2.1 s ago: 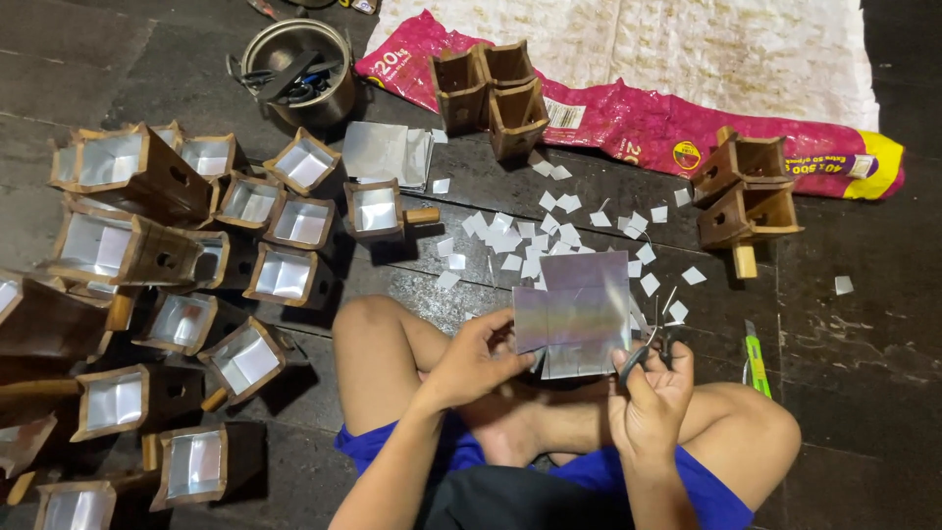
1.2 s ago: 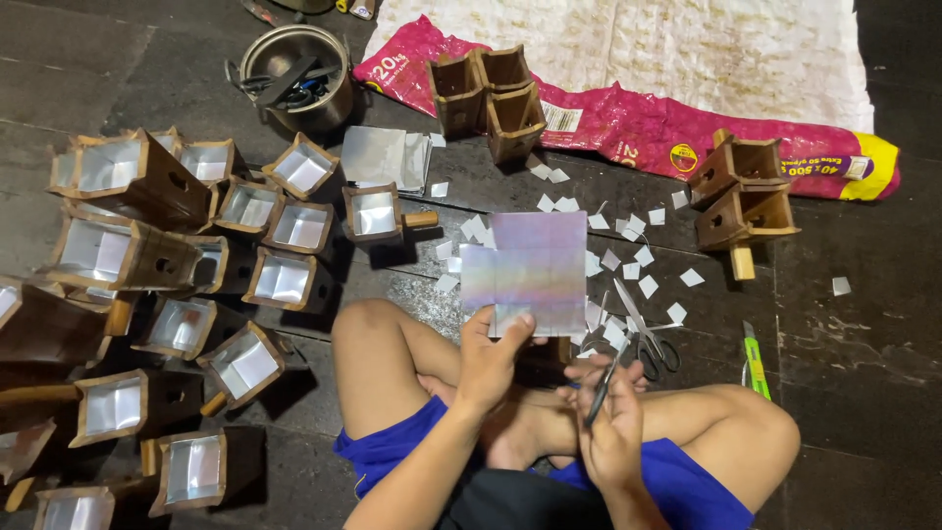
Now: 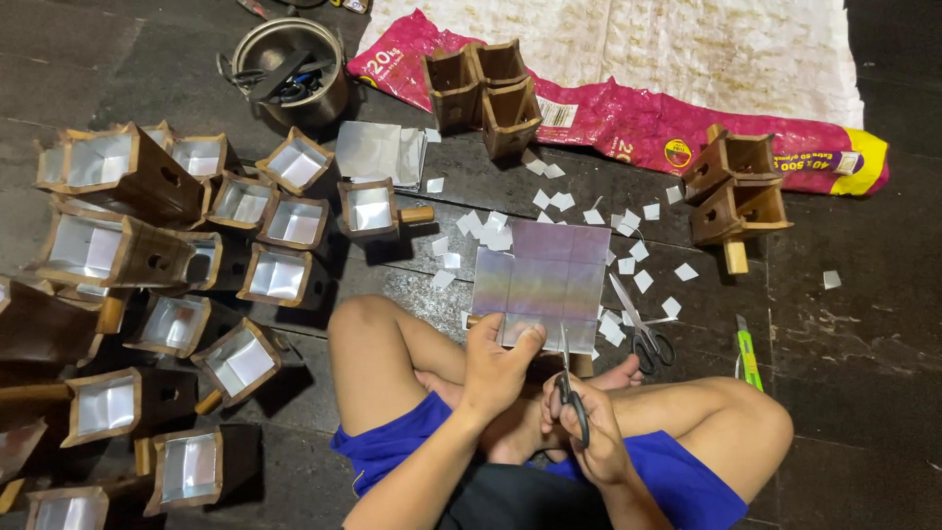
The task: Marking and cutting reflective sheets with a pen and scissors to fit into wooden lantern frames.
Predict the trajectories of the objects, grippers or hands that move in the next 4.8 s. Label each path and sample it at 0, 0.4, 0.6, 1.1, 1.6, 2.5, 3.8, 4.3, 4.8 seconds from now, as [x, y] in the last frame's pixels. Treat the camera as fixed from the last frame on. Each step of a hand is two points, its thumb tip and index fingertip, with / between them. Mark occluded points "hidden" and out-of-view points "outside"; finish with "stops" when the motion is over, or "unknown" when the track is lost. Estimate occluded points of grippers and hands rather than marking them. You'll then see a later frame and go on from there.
reflective silver sheet: [546, 286] [546, 285] [547, 285] [547, 285] [547, 287] [548, 286] [547, 287] [574, 287] [579, 295]
black-handled scissors: [570, 387] [569, 388] [568, 388] [572, 388] [570, 387] [569, 386] [552, 395] [564, 397] [565, 393]
left hand: [536, 331]/[531, 341] [537, 331]/[533, 337] [536, 331]/[532, 337] [539, 333]/[537, 338] [539, 334]/[535, 343] [538, 333]/[535, 335] [499, 321]/[490, 294] [522, 321]/[512, 297] [539, 338]/[525, 309]
right hand: [564, 406]/[554, 417] [561, 408]/[554, 418] [559, 411]/[552, 419] [564, 407]/[554, 410] [565, 405]/[556, 416] [558, 404]/[552, 412] [545, 418]/[537, 421] [554, 420]/[552, 431] [558, 410]/[550, 421]

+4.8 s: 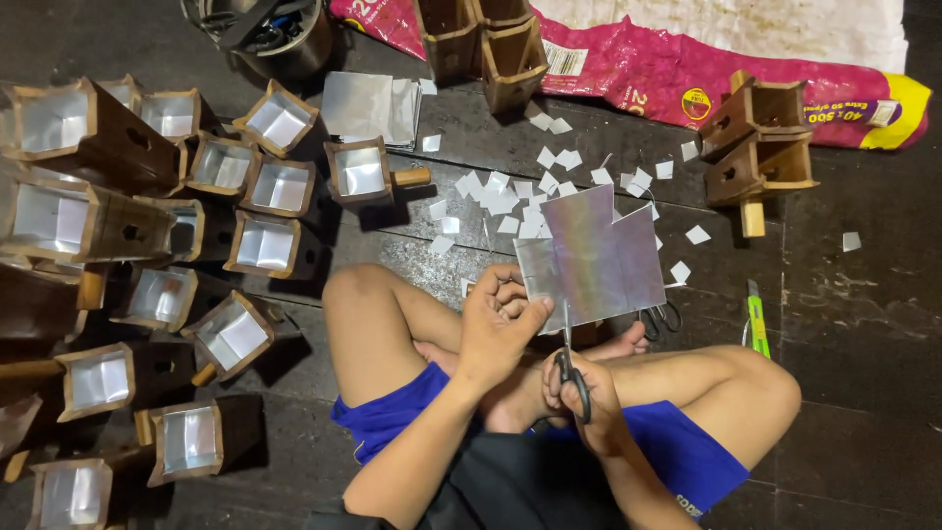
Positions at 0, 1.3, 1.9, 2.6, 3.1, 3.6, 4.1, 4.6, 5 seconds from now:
reflective silver sheet: [590, 262] [584, 260] [590, 261] [583, 256] [572, 259] [598, 304] [585, 299] [598, 306] [616, 300]
black-handled scissors: [571, 365] [569, 367] [576, 360] [574, 363] [662, 334] [660, 323] [641, 321] [651, 322] [676, 327]
left hand: [545, 309]/[531, 277] [542, 305]/[526, 282] [548, 308]/[533, 281] [543, 306]/[532, 281] [516, 286]/[512, 268] [523, 323]/[538, 291] [540, 327]/[553, 307] [538, 316]/[536, 312] [618, 393]/[596, 310]
right hand: [563, 384]/[554, 393] [557, 386]/[557, 401] [568, 380]/[564, 396] [563, 377]/[559, 390] [629, 357]/[628, 334] [628, 346]/[654, 320] [614, 344]/[621, 324] [620, 348]/[632, 327] [634, 341]/[662, 333]

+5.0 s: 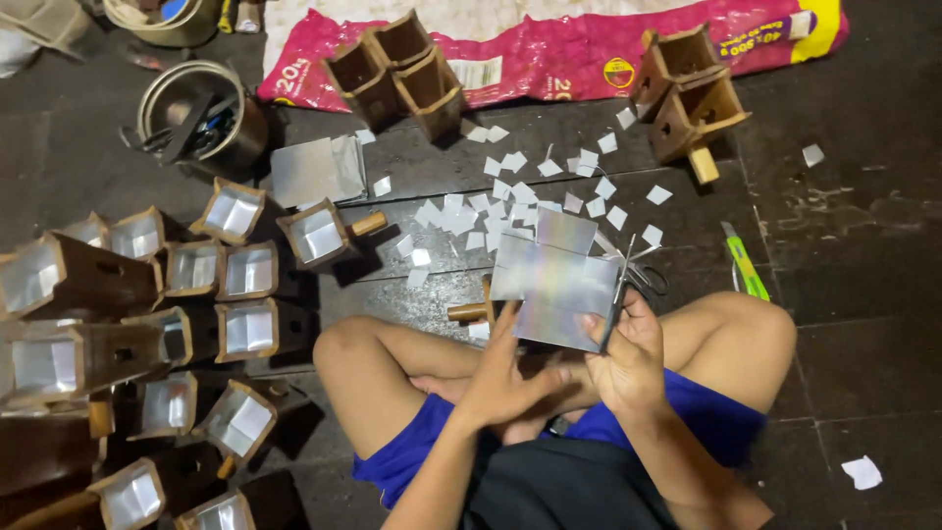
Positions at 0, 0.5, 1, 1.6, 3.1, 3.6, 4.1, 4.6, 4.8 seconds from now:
reflective silver sheet: [555, 283] [482, 254] [483, 261] [487, 264] [482, 262] [481, 259] [480, 258] [458, 245] [478, 244]
black-handled scissors: [617, 294] [564, 369] [535, 358] [538, 353] [539, 349] [535, 347] [536, 347] [532, 369] [540, 364]
left hand: [577, 372]/[544, 297] [490, 293]/[473, 291] [493, 304]/[487, 305] [502, 305]/[494, 305] [498, 304]/[490, 302] [496, 304]/[487, 292] [505, 313]/[499, 297] [468, 292]/[464, 262] [472, 297]/[467, 279]
right hand: [580, 318]/[607, 303] [552, 382]/[549, 361] [529, 385]/[526, 379] [531, 377]/[532, 379] [530, 370]/[524, 373] [528, 368]/[526, 377] [526, 367]/[527, 378] [533, 402]/[529, 409] [537, 388]/[539, 397]

